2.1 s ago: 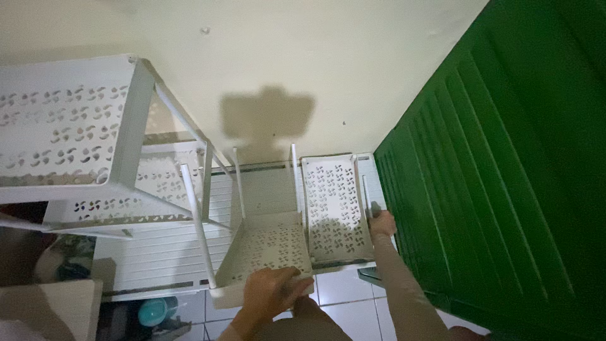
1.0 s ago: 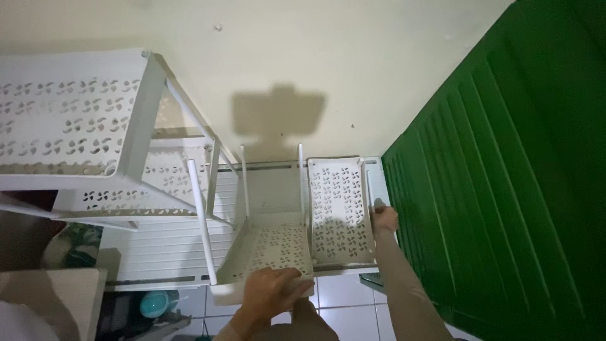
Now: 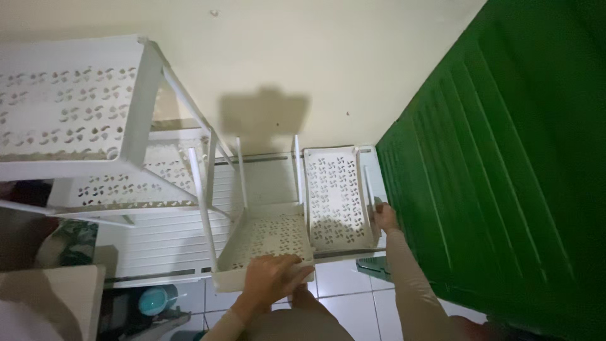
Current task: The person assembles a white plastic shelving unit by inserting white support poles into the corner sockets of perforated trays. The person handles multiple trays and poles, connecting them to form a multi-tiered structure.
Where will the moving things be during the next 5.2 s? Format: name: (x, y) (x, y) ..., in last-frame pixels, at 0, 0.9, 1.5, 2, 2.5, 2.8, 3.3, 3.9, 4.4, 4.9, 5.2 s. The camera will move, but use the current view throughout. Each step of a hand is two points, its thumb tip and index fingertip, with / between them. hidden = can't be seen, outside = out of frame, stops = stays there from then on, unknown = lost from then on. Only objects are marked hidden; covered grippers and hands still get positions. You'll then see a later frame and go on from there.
white perforated plastic tray: (266, 242) (267, 242) (266, 243) (251, 242) (258, 248) (260, 252) (271, 246) (271, 250) (269, 249) (269, 254) (264, 254)
white support pole: (371, 197) (379, 212) stops
white support pole: (204, 211) (202, 210) (217, 214) (210, 206) (212, 203) (214, 208) (216, 202) (217, 204) (222, 204) (225, 204) (213, 206)
white support pole: (241, 173) (241, 174) (232, 177) (202, 177) (212, 169) (217, 171) (218, 168) (218, 175) (221, 177) (221, 179) (219, 181)
white support pole: (298, 170) (297, 169) (289, 168) (268, 171) (266, 169) (272, 175) (273, 171) (273, 177) (275, 175) (273, 178) (271, 181)
left hand: (309, 271)/(298, 263) (310, 270)/(297, 263) (313, 267)/(307, 258) (290, 268)/(290, 252) (236, 258)/(238, 254) (241, 256)/(236, 267) (243, 258)/(235, 265) (244, 260)/(241, 268) (247, 260)/(238, 271) (242, 262)/(235, 272) (240, 262)/(234, 271)
right hand: (372, 205)/(375, 199) (370, 219)/(376, 216) (326, 173)/(318, 168) (208, 194)/(203, 201) (215, 181)/(201, 191) (222, 169)/(220, 196) (215, 169)/(218, 194) (220, 172)/(218, 196) (223, 225)/(211, 220) (220, 235)/(226, 225) (214, 216)/(204, 210)

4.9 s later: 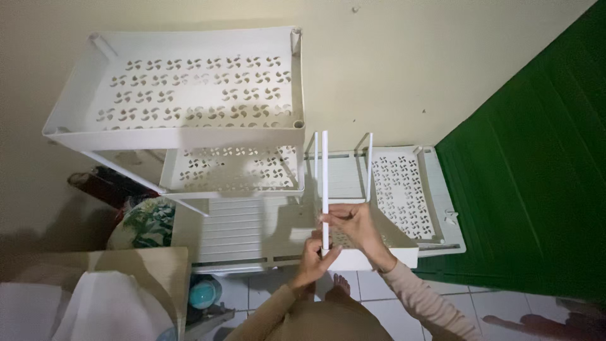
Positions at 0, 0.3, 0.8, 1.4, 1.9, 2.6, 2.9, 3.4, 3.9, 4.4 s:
white support pole: (326, 191) (323, 191) (326, 191) (328, 189) (327, 187) (328, 186) (327, 188) (326, 188) (331, 186) (337, 182)
left hand: (339, 248)/(330, 258) (336, 249)/(328, 257) (337, 250)/(326, 257) (337, 249)/(331, 258) (336, 245)/(329, 255) (333, 240)/(325, 247) (335, 244)/(329, 253) (337, 244)/(328, 254) (337, 247)/(327, 259) (342, 244)/(330, 254)
right hand: (324, 220)/(324, 212) (327, 200)/(312, 195) (324, 199)/(326, 194) (324, 178)/(317, 188) (334, 151)/(331, 170) (328, 150)/(320, 169) (332, 154)/(328, 181) (328, 158)/(323, 187) (338, 164)/(333, 193) (346, 156)/(340, 187)

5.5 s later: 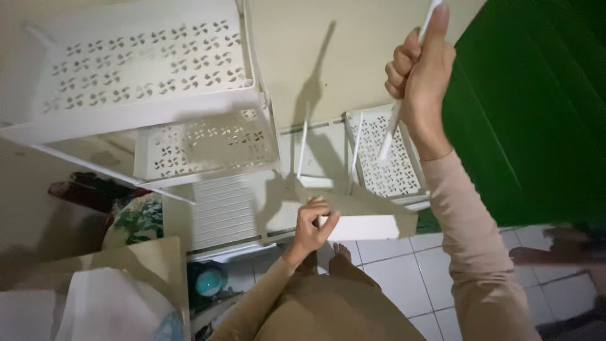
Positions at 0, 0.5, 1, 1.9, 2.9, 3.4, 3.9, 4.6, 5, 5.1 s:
white perforated plastic tray: (356, 210) (352, 209) (352, 199) (364, 193) (368, 199) (392, 187) (376, 186) (357, 192) (362, 185) (364, 187)
white support pole: (410, 81) (457, 126) (445, 147) (432, 160) hidden hidden hidden hidden hidden hidden
white support pole: (303, 144) (313, 143) (320, 137) (324, 130) (417, 126) (467, 95) (418, 118) (414, 134) (405, 122) (407, 123)
white support pole: (356, 149) (370, 141) (372, 132) (377, 123) (450, 102) (389, 99) (327, 123) (320, 128) (314, 135) (318, 132)
left hand: (335, 221)/(327, 226) (329, 217)/(317, 222) (321, 214)/(315, 215) (329, 205)/(328, 212) (287, 196)/(298, 194) (319, 212)/(318, 213) (336, 202)/(324, 171) (314, 195)/(311, 179) (321, 181)/(313, 174) (323, 177)/(321, 171)
right hand: (442, 23)/(425, 70) (463, 110)/(452, 114) (437, 136)/(439, 132) (432, 155)/(433, 151) (469, 153)/(456, 163) (393, 167)/(396, 168) (318, 172)/(331, 171) (413, 113)/(412, 110) (413, 121)/(406, 132) (413, 117)/(413, 130)

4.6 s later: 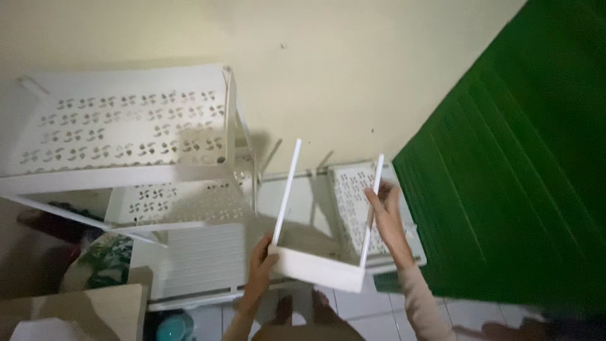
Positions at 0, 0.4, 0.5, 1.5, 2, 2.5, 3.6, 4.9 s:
white perforated plastic tray: (317, 260) (323, 253) (324, 256) (318, 253) (320, 260) (318, 266) (327, 252) (317, 253)
white support pole: (372, 211) (366, 196) (368, 198) (365, 196) (365, 200) (380, 186) (399, 220) hidden
white support pole: (287, 192) (280, 199) (283, 197) (280, 198) (282, 201) (280, 207) (281, 197) (277, 195)
left hand: (278, 257)/(277, 238) (285, 244)/(278, 235) (285, 242)/(285, 234) (378, 258)/(365, 252) (378, 260)/(370, 256) (377, 269)/(363, 265) (380, 247)/(363, 251) (369, 255)/(360, 240)
right hand: (370, 192)/(372, 187) (373, 196)/(366, 206) (374, 192)/(372, 206) (366, 189)/(364, 211) (370, 180)/(369, 197) (381, 167)/(373, 183) (400, 217)/(404, 215) (281, 182)/(270, 183)

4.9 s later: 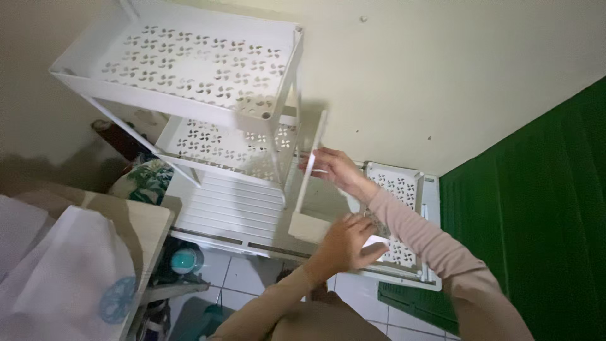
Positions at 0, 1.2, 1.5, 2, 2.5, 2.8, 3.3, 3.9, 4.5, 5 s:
white perforated plastic tray: (331, 230) (327, 253) (329, 253) (314, 261) (324, 272) (308, 259) (323, 267) (317, 269) (323, 248) (339, 238)
white support pole: (310, 164) (323, 179) (312, 168) (317, 184) (317, 178) (328, 189) (321, 176) (373, 154) (445, 208) (431, 237)
left hand: (383, 249)/(378, 232) (309, 229)/(304, 239) (300, 232)/(294, 243) (299, 239)/(290, 249) (291, 238)/(290, 239) (302, 244)/(295, 249) (302, 243)/(299, 251) (305, 255)/(303, 261) (284, 222)/(287, 220) (301, 215)/(299, 226)
right hand: (317, 153)/(306, 152) (332, 145)/(330, 162) (323, 158)/(306, 159) (320, 171)/(313, 177) (347, 142)/(335, 152) (348, 151)/(336, 158) (314, 205)/(312, 203) (343, 199)/(353, 191) (434, 187)/(431, 183) (432, 223)/(439, 220)

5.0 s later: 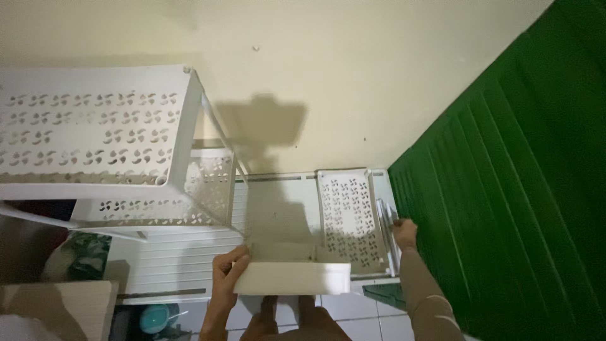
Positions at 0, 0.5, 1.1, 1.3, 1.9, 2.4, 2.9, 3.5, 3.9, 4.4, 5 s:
white perforated plastic tray: (292, 270) (297, 260) (302, 258) (318, 256) (364, 226) (356, 225) (353, 225) (345, 223) stops
left hand: (246, 258)/(247, 270) (252, 254)/(249, 264) (256, 252)/(254, 261) (281, 258)/(275, 266) (340, 266)/(324, 235) (334, 263)/(327, 239) (333, 265)/(327, 240) (280, 243)/(283, 236) (150, 216)/(132, 203) (158, 181)/(139, 176) (168, 187)/(152, 180)
right hand: (387, 221)/(394, 216) (385, 224)/(386, 220) (386, 221)/(392, 222) (384, 219)/(375, 238) (400, 252)/(396, 247) (389, 243)/(388, 233) (382, 237)/(381, 226) (373, 183)/(375, 167) (223, 184)/(211, 168) (211, 185)/(193, 192) (207, 191)/(201, 193)

